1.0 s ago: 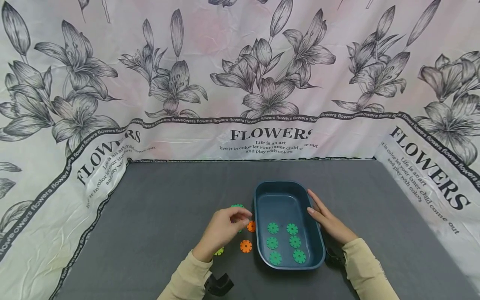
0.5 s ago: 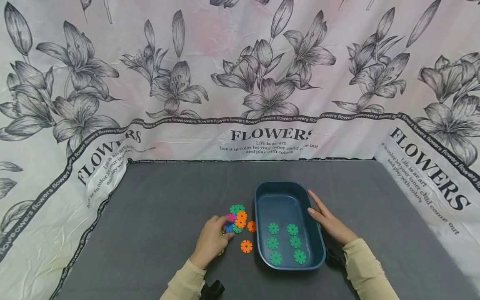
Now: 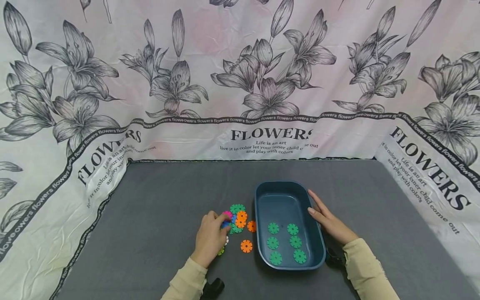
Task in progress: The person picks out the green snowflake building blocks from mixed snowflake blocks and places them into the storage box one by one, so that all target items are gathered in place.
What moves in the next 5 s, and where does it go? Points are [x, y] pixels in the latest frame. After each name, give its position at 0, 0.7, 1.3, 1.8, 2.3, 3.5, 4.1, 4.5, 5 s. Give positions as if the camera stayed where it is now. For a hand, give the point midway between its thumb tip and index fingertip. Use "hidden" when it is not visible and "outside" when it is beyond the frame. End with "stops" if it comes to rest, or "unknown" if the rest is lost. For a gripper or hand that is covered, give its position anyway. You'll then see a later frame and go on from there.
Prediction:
green snowflake block: [235, 227] [238, 225] [251, 206] [276, 201] [290, 213] [290, 219] stops
left hand: [235, 224] [237, 228] [254, 202] [278, 199] [291, 209] [287, 205] [237, 206] stops

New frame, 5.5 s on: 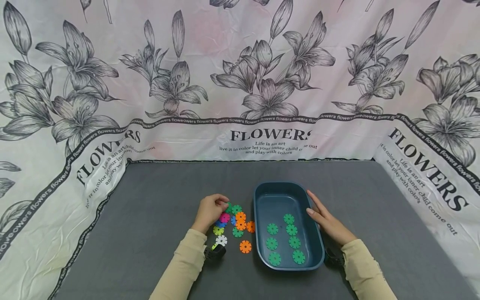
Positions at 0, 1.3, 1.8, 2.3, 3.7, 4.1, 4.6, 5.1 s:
green snowflake block: [228, 208] [283, 199] [286, 207] stops
green snowflake block: [238, 232] [238, 232] [238, 232] [238, 232] [238, 232] [235, 233] [238, 222] [263, 207]
left hand: [232, 203] [283, 196] [287, 203] [290, 201] [244, 230] [241, 232] [242, 218] [266, 203]

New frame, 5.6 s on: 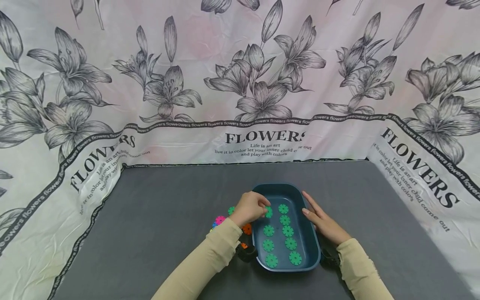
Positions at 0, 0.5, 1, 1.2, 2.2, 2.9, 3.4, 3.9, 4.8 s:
green snowflake block: [233, 211] [233, 211] [233, 211] [233, 211] [233, 211] [232, 213] [224, 210] [227, 199] [265, 199]
left hand: [271, 208] [271, 210] [273, 212] [273, 213] [232, 196] [236, 211] [227, 207] [229, 195] [269, 194]

